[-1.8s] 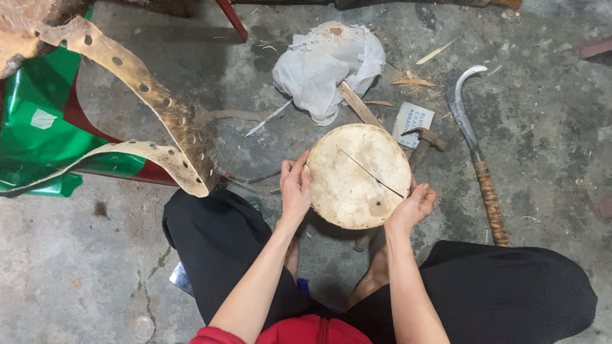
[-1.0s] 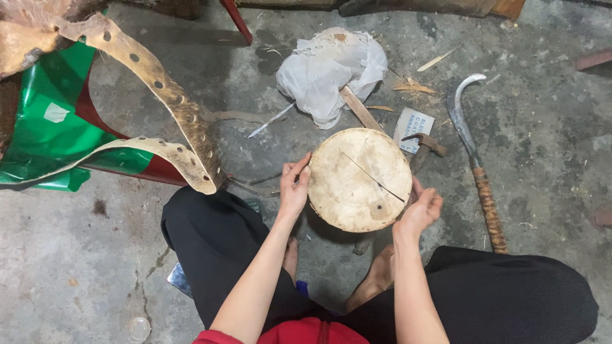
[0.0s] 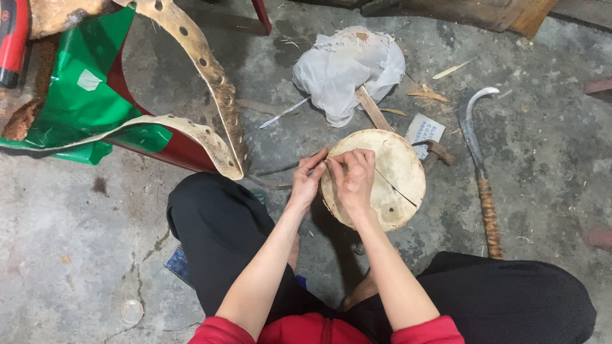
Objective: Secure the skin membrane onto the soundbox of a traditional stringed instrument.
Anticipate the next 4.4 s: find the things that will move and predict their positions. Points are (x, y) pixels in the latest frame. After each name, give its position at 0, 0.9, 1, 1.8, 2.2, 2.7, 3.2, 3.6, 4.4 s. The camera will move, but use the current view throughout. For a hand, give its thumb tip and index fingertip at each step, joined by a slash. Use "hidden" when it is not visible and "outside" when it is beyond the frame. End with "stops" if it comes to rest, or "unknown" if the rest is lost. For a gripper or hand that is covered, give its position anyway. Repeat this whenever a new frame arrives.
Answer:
left hand: (323, 164)/(322, 150) (328, 172)/(324, 150) (328, 170)/(325, 155) (326, 164)/(324, 157) (326, 165)/(326, 161) (327, 163)/(328, 161) (330, 170)/(323, 158) (331, 166)/(323, 155) (334, 168)/(327, 160)
right hand: (329, 160)/(334, 163) (329, 157)/(336, 161) (329, 156)/(336, 161) (328, 156)/(334, 161) (328, 158)/(334, 163) (329, 161)/(332, 160) (330, 158)/(333, 159) (341, 155)/(342, 157) (446, 200)/(442, 197)

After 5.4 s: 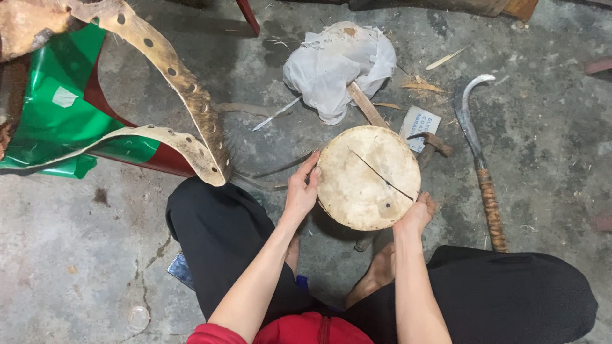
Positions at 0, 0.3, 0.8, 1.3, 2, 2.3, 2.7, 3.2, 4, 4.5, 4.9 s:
right hand: (420, 187)/(416, 190) (416, 185)/(411, 187) (438, 191)/(436, 192) (438, 191)/(436, 192) (440, 191)/(437, 193) (364, 169)/(368, 169) (323, 160)/(323, 160) (321, 161)/(321, 160) (326, 158)/(326, 160) (433, 192)/(429, 198) (431, 189)/(426, 192)

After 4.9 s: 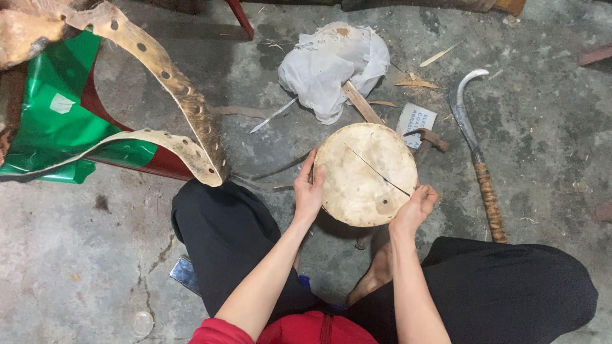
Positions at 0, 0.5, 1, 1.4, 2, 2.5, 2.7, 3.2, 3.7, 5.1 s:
left hand: (323, 168)/(316, 151) (322, 169)/(314, 152) (318, 169)/(313, 152) (317, 170)/(313, 152) (317, 172)/(315, 154) (317, 173)/(314, 154) (317, 173)/(315, 154) (317, 173)/(314, 154) (315, 170)/(310, 164) (316, 168)/(314, 165)
right hand: (427, 187)/(423, 189) (427, 188)/(424, 190) (338, 164)/(337, 159) (318, 164)/(319, 162) stops

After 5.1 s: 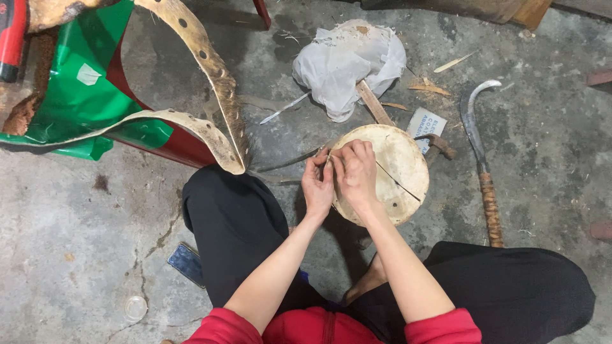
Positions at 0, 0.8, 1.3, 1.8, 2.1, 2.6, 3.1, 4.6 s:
left hand: (329, 163)/(327, 161) (331, 161)/(329, 155) (330, 160)/(328, 156) (332, 160)/(329, 157) (330, 161)/(329, 158) (331, 161)/(331, 158) (331, 160)/(327, 158) (329, 159)/(332, 144)
right hand: (333, 158)/(336, 159) (331, 158)/(334, 160) (331, 159)/(332, 159) (332, 159)/(332, 160) (332, 159)/(332, 160) (334, 159)/(336, 154) (340, 154)/(338, 157) (428, 207)/(425, 209)

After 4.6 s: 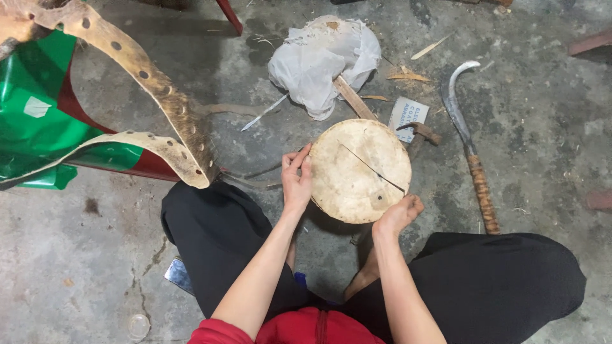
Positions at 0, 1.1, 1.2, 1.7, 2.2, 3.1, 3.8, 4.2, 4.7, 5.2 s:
right hand: (413, 197)/(411, 199) (417, 195)/(415, 198) (425, 195)/(422, 198) (432, 194)/(430, 195) (443, 183)/(444, 185) (439, 176)/(441, 177) (340, 166)/(339, 161) (411, 191)/(414, 194) stops

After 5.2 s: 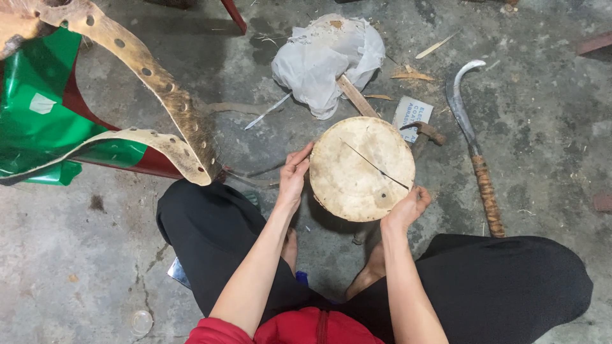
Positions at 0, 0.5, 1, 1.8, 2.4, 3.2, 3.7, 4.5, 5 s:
small thin pin: hidden hidden hidden hidden hidden (342, 153) (316, 156) (316, 151) (324, 153)
left hand: (309, 162)/(308, 145) (305, 161)/(308, 143) (309, 163)/(310, 144) (310, 158)/(309, 142) (314, 159)/(311, 143) (315, 157)/(314, 137) (316, 158)/(316, 138) (318, 157)/(311, 143) (325, 161)/(316, 150)
right hand: (418, 188)/(417, 188) (418, 189)/(418, 190) (417, 188)/(417, 189) (418, 189)/(417, 190) (419, 190)/(418, 191) (346, 156)/(346, 153) (320, 157)/(319, 153) (328, 156)/(325, 154) (337, 155)/(333, 155)

